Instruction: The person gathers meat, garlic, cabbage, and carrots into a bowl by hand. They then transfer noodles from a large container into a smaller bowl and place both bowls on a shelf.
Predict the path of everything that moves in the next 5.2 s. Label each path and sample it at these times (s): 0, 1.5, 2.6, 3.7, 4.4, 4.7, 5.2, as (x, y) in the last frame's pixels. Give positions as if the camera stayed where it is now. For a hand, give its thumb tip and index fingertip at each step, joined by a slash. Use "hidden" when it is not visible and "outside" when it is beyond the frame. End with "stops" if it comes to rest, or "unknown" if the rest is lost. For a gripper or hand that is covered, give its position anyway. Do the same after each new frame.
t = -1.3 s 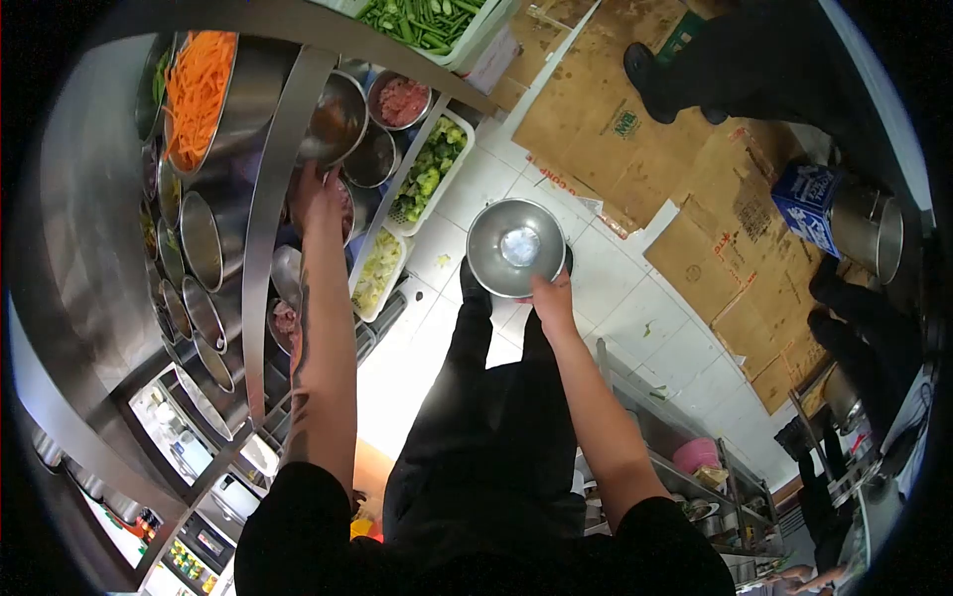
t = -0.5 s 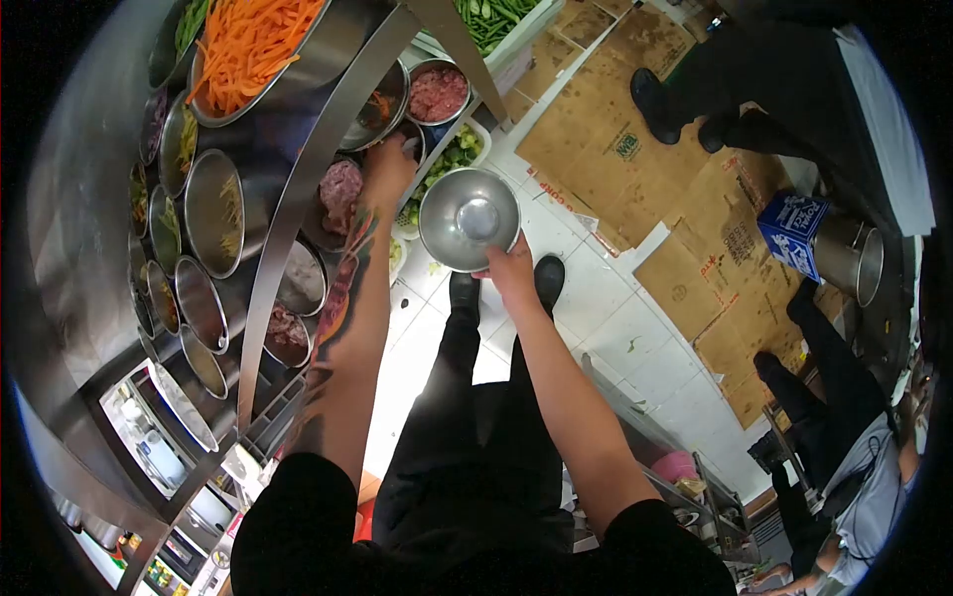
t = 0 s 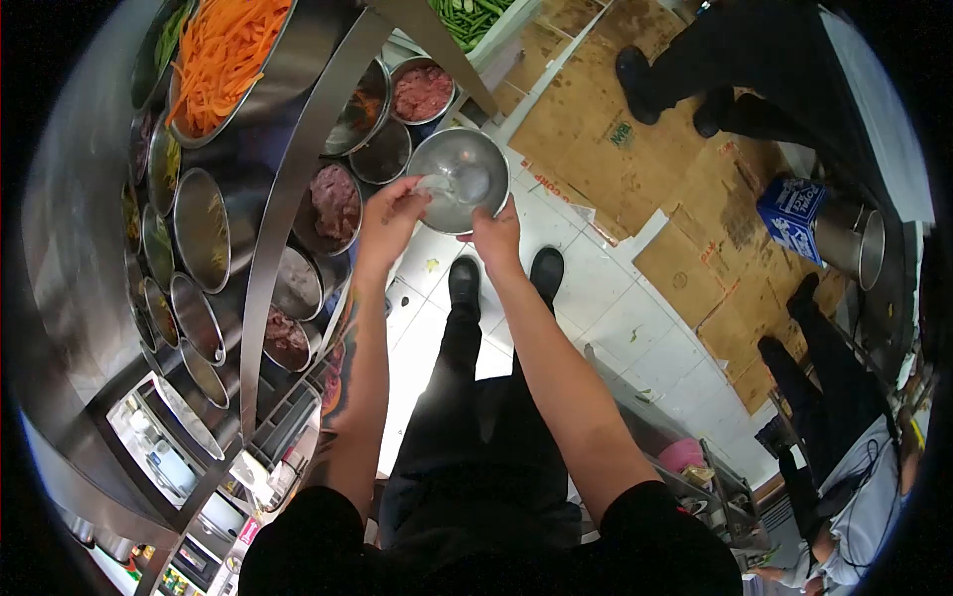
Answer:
steel mixing bowl: (457, 180) (478, 180) (478, 153) (469, 222) (454, 220) (451, 223) (437, 230)
raw shrimp pieces: (436, 186) (483, 177) (478, 156) hidden hidden hidden hidden
handful of cooked meat strips: hidden hidden hidden (471, 219) (459, 218) (455, 219) (441, 225)
left hand: (424, 191)/(428, 177) (322, 42)/(314, 20) (305, 53)/(293, 40) (308, 121)/(293, 111) (305, 109)/(296, 103) (300, 113)/(296, 108) (338, 199)/(340, 194)
right hand: (476, 204)/(487, 185) (503, 199)/(512, 175) (502, 177)/(504, 156) (493, 247)/(501, 221) (478, 242)/(488, 215) (475, 245)/(481, 219) (459, 253)/(469, 225)

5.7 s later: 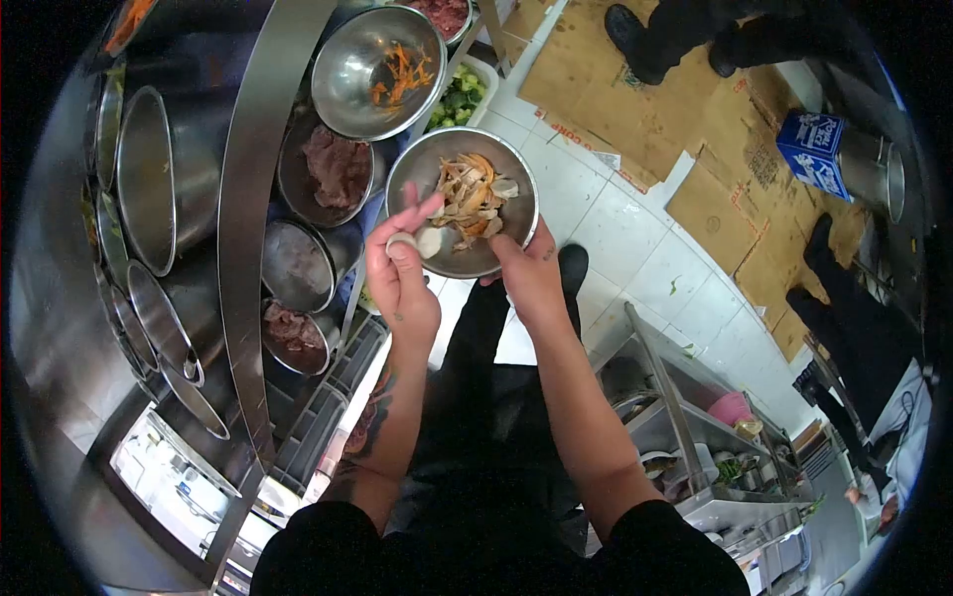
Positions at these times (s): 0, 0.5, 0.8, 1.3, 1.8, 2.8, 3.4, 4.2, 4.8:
steel mixing bowl: (462, 203) (450, 221) (439, 223) (448, 217) (449, 203) (445, 216) (443, 223) (505, 263) (450, 253)
handful of cooked meat strips: (469, 195) (458, 210) (444, 210) (452, 205) (452, 188) (446, 193) (444, 200) (504, 246) (453, 243)
round white fish ball slices: (417, 243) (447, 230) (436, 232) (445, 226) (446, 212) (438, 226) (436, 236) hidden hidden
white fish cake strips: hidden hidden hidden hidden (383, 205) (460, 228) (457, 235) (520, 269) (465, 262)
left hand: (412, 238)/(417, 209) (265, 191)/(251, 181) (260, 200)/(250, 186) (222, 179)/(222, 182) (375, 206)/(390, 194) (238, 163)/(228, 167) (265, 153)/(249, 141) (420, 252)/(401, 238) (373, 251)/(365, 245)
right hand: (496, 231)/(502, 197) (488, 243)/(494, 205) (478, 239)/(481, 202) (485, 232)/(488, 197) (490, 220)/(489, 185) (484, 230)/(485, 196) (481, 235)/(478, 204) (533, 264)/(530, 240) (479, 257)/(477, 235)

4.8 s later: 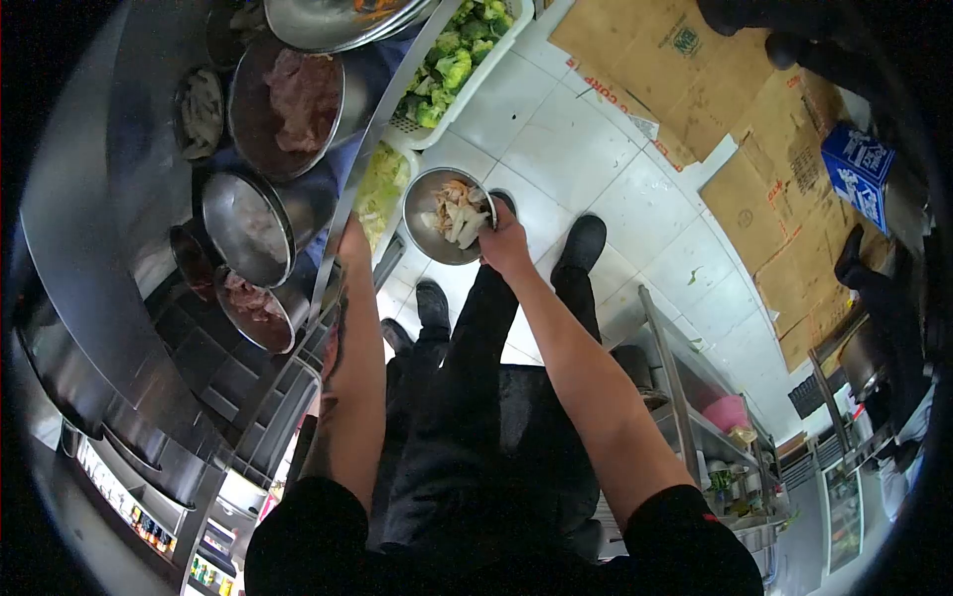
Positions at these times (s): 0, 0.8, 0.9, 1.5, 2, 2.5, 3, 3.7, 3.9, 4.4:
steel mixing bowl: (448, 215) (466, 216) (468, 220) (458, 213) (450, 212) (472, 206) (485, 205) (527, 216) (526, 214) (605, 278)
steel bowl with carrot scraps: (345, 12) (345, 12) (345, 12) (345, 12) (345, 12) (345, 12) (345, 12) outside outside outside
handful of chopped cabbage: hidden (464, 216) (465, 218) (457, 212) (446, 211) hidden hidden hidden hidden hidden
handful of chopped cabbage: hidden hidden hidden (376, 184) (389, 246) (466, 203) (483, 192) (522, 211) (519, 210) (596, 267)
left hand: (359, 204)/(351, 197) (396, 210)/(370, 195) (388, 193)/(370, 186) (389, 197)/(378, 197) (397, 228)/(383, 232) (471, 233)/(442, 203) (519, 208)/(516, 180) (260, 16)/outside (306, 16)/outside (592, 417)/(511, 327)
right hand: (484, 222)/(484, 195) (497, 221)/(498, 196) (501, 227)/(500, 197) (494, 221)/(491, 192) (483, 218)/(484, 193) (508, 213)/(506, 185) (524, 216)/(522, 188) (569, 231)/(568, 194) (569, 230)/(566, 191) (662, 325)/(663, 246)

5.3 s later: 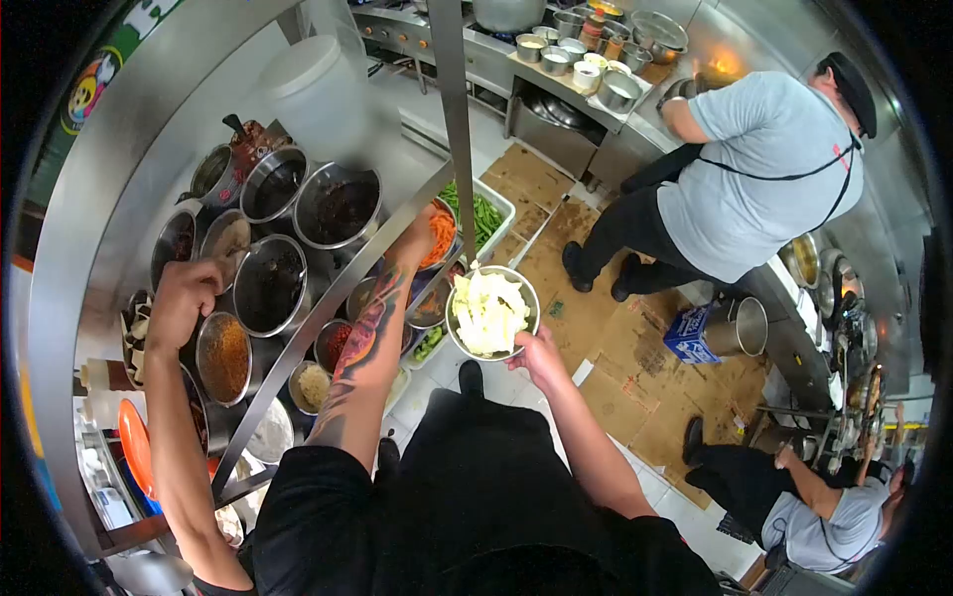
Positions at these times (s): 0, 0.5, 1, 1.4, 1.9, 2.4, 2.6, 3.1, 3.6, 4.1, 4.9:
steel mixing bowl: (493, 313) (478, 277) (475, 289) (427, 402) (419, 542) outside outside outside outside outside outside
handful of chopped cabbage: (488, 310) (474, 277) (482, 298) (434, 407) (428, 530) outside outside outside outside outside outside
handful of shredded carrots: (436, 234) (454, 248) (480, 270) (413, 397) (410, 533) outside outside outside outside outside outside
left hand: (435, 228)/(431, 209) (423, 239)/(416, 222) (453, 289)/(450, 273) (398, 441)/(401, 439) (406, 580)/(387, 573) outside outside outside outside outside outside
right hand: (514, 333)/(515, 315) (502, 287)/(496, 275) (503, 286)/(489, 276) (453, 379)/(440, 373) (420, 515)/(407, 511) outside outside outside outside outside outside

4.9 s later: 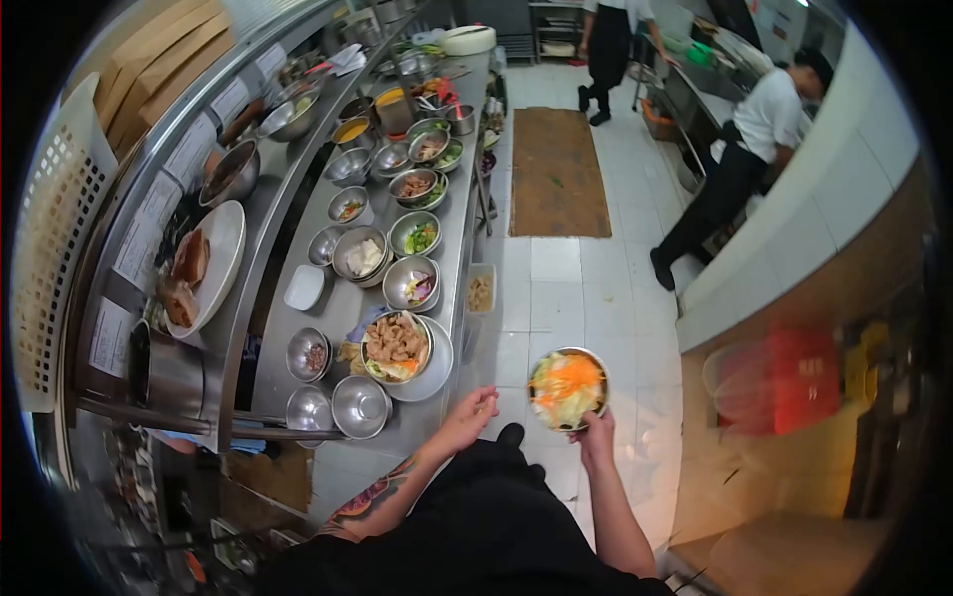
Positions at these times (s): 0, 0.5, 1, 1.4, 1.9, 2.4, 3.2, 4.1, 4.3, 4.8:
steel mixing bowl: (567, 390) (460, 241) (379, 168) (348, 141) (335, 136) (334, 139) (332, 137) (326, 146) (315, 154) (311, 162)
handful of chopped cabbage: (566, 396) (462, 248) (383, 170) (352, 141) (339, 138) (336, 140) (335, 138) (332, 146) (322, 154) (318, 162)
handful of shredded carrots: (569, 380) (452, 231) (368, 164) (336, 142) (324, 136) (322, 139) (321, 137) (314, 146) (303, 154) (300, 162)
green gourd pieces: hidden hidden hidden hidden (310, 143) (305, 147) (310, 140) (304, 152) (295, 159) (291, 168)
left hand: (491, 394)/(498, 389) (433, 268)/(434, 267) (363, 193)/(361, 194) (342, 159)/(337, 163) (325, 155)/(319, 160) (322, 157)/(317, 163) (323, 156)/(316, 160) (316, 168)/(313, 173) (308, 178)/(305, 181) (303, 187)/(301, 191)
right hand: (584, 410)/(586, 397) (494, 228)/(490, 232) (311, 79)/(300, 80) (273, 126)/(263, 130) (285, 114)/(279, 118) (291, 118)/(281, 125) (278, 131)/(263, 133) (243, 149)/(229, 149) (236, 162)/(220, 165) (215, 175)/(198, 175)

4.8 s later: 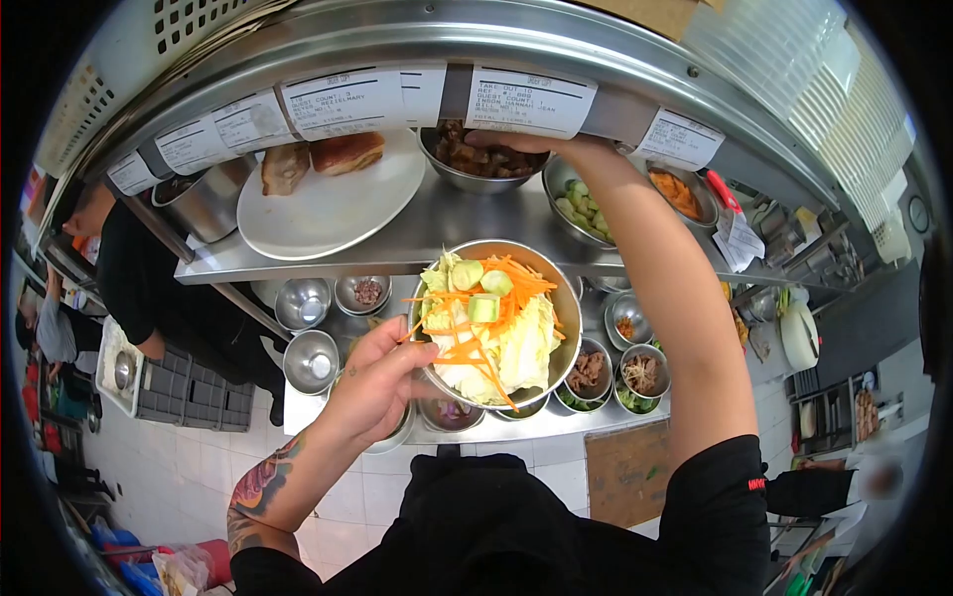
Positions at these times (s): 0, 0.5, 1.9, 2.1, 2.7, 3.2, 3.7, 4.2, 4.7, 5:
steel mixing bowl: (496, 323) (493, 325) (516, 420) (530, 435) (558, 449) (688, 445) (752, 380) (746, 359) stops
small empty steel bowl: (302, 302) (302, 302) (300, 301) (304, 300) (308, 293) (416, 297) (750, 377) (773, 348) (774, 339) (774, 339)
large steel bowl of noodles: hidden hidden hidden hidden hidden hidden hidden (799, 372) (772, 378) (793, 390)
handful of chopped cabbage: (496, 337) (493, 339) (515, 430) (527, 445) (552, 456) (683, 450) (750, 381) (745, 361) stops
handful of shredded carrots: (494, 301) (492, 303) (520, 414) (537, 433) (563, 444) (698, 443) (757, 380) (765, 368) (772, 358) (772, 358)
green gourd pieces: (481, 288) (478, 289) (521, 393) (545, 414) (565, 430) (689, 430) hidden hidden hidden hidden
left hand: (432, 341)/(444, 320) (429, 343)/(440, 326) (332, 315)/(326, 312) (321, 314)/(319, 310) (318, 300)/(309, 301) (438, 328)/(423, 331) (758, 389)/(755, 387) (776, 363)/(774, 362) (781, 381)/(781, 371) (787, 404)/(786, 399)
right hand: (486, 118)/(485, 87) (489, 132)/(492, 106) (554, 422)/(561, 429) (566, 449)/(569, 455) (586, 464)/(586, 471) (695, 458)/(694, 465) (752, 395)/(753, 400) (757, 397)/(752, 399) (749, 383)/(747, 381) (765, 422)/(763, 419)

